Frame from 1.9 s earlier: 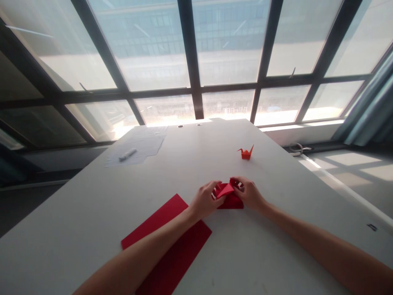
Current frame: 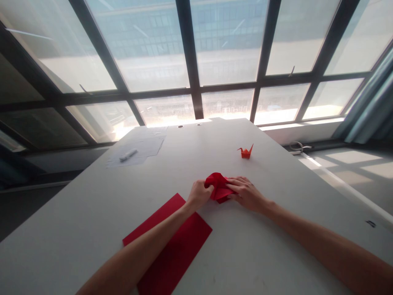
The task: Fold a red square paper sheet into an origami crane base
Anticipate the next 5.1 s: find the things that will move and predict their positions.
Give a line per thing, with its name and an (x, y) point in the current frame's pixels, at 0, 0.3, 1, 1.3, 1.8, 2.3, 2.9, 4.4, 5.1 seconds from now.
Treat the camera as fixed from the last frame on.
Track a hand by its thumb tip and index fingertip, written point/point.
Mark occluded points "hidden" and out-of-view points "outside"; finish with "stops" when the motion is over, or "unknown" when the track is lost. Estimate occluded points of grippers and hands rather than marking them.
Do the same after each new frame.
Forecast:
folded red origami paper: (219, 187) (219, 186) (228, 189) (230, 188) (228, 182) (225, 180) (225, 182) (224, 187) (224, 187)
left hand: (212, 186)/(212, 192) (212, 184)/(213, 188) (223, 195)/(226, 194) (222, 196)/(223, 199) (221, 197)/(228, 198) (219, 197)/(229, 196) (214, 192)/(222, 188) (225, 196)/(227, 198) (224, 194)/(225, 193)
right hand: (228, 195)/(221, 186) (231, 192)/(221, 187) (237, 189)/(227, 191) (242, 190)/(231, 190) (234, 191)/(232, 190) (235, 191)/(224, 186) (235, 193)/(227, 186) (233, 192)/(228, 196) (229, 188)/(232, 193)

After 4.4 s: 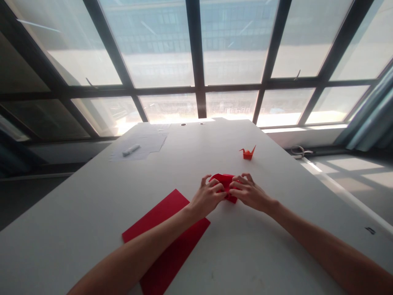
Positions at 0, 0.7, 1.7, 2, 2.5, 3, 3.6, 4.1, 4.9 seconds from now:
left hand: (225, 196)/(228, 197) (225, 193)/(226, 192) (224, 195)/(230, 188) (227, 201)/(228, 183) (230, 205)/(225, 184) (222, 194)/(213, 179) (228, 201)/(222, 183) (226, 198)/(227, 184) (224, 194)/(228, 185)
right hand: (234, 192)/(229, 195) (230, 187)/(233, 193) (231, 193)/(226, 191) (231, 195)/(226, 190) (229, 203)/(226, 196) (230, 202)/(225, 195) (228, 205)/(225, 201) (236, 177)/(233, 174) (235, 194)/(227, 183)

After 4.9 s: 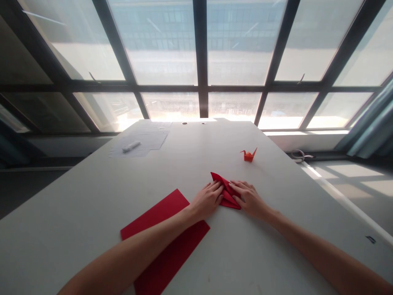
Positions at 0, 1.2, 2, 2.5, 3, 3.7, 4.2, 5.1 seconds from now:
left hand: (223, 196)/(228, 186) (217, 195)/(226, 187) (220, 193)/(225, 193) (225, 197)/(231, 188) (225, 207)/(229, 188) (221, 195)/(223, 196) stops
right hand: (234, 196)/(227, 185) (238, 182)/(229, 188) (232, 198)/(229, 196) (232, 197)/(223, 189) (235, 198)/(228, 186) (240, 196)/(228, 186) (230, 198)/(224, 192) (231, 196)/(224, 190)

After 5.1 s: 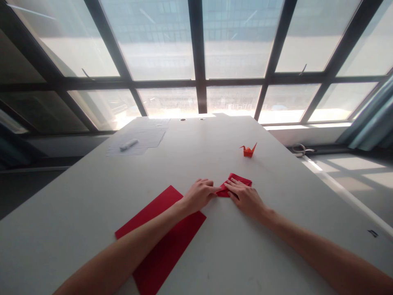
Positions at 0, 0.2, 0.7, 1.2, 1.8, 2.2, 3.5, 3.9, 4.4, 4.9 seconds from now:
left hand: (218, 193)/(221, 194) (225, 199)/(228, 187) (223, 206)/(221, 188) (225, 196)/(233, 192) (223, 193)/(231, 188) (224, 193)/(232, 191) (222, 195)/(231, 191) (230, 220)/(224, 191) (228, 203)/(224, 183) (232, 215)/(228, 188)
right hand: (230, 193)/(223, 186) (230, 193)/(223, 187) (232, 193)/(224, 185) (233, 189)/(228, 190) (234, 186)/(234, 189) (234, 184)/(232, 185) (228, 188)/(223, 181) (228, 189)/(223, 181) (228, 189)/(223, 181) (240, 185)/(240, 172)

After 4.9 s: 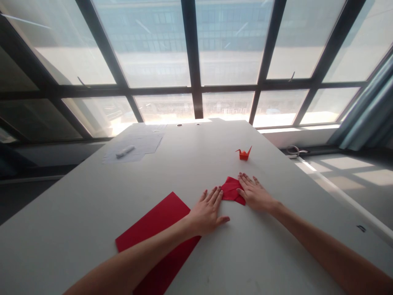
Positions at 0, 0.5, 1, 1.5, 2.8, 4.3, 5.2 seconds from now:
folded red origami paper: (230, 190) (230, 190) (229, 189) (228, 190) (230, 198) (229, 195) (227, 192)
left hand: (230, 218)/(225, 192) (230, 217)/(225, 192) (230, 217)/(225, 192) (216, 199)/(212, 185) (223, 198)/(221, 184) (229, 209)/(232, 200) (232, 211)/(227, 205)
right hand: (237, 188)/(236, 175) (239, 199)/(235, 182) (229, 205)/(225, 187) (234, 204)/(230, 187) (239, 195)/(237, 186) (238, 213)/(235, 206) (237, 200)/(236, 204)

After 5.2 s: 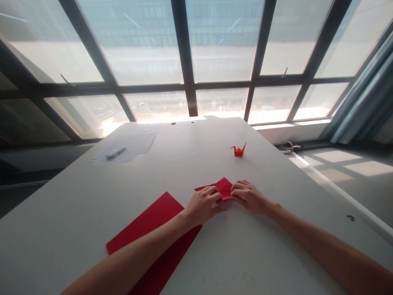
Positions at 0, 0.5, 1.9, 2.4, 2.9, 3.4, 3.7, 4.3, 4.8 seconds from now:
left hand: (227, 209)/(222, 202) (220, 198)/(218, 202) (219, 196)/(217, 200) (219, 195)/(216, 201) (218, 195)/(215, 200) (218, 195)/(216, 199) (217, 195)/(217, 194) (221, 205)/(234, 202) (221, 205)/(233, 202)
right hand: (232, 198)/(231, 201) (237, 198)/(236, 201) (235, 195)/(236, 198) (237, 194)/(237, 198) (236, 196)/(237, 199) (236, 196)/(238, 199) (237, 196)/(238, 196) (240, 189)/(239, 191) (241, 196)/(240, 198)

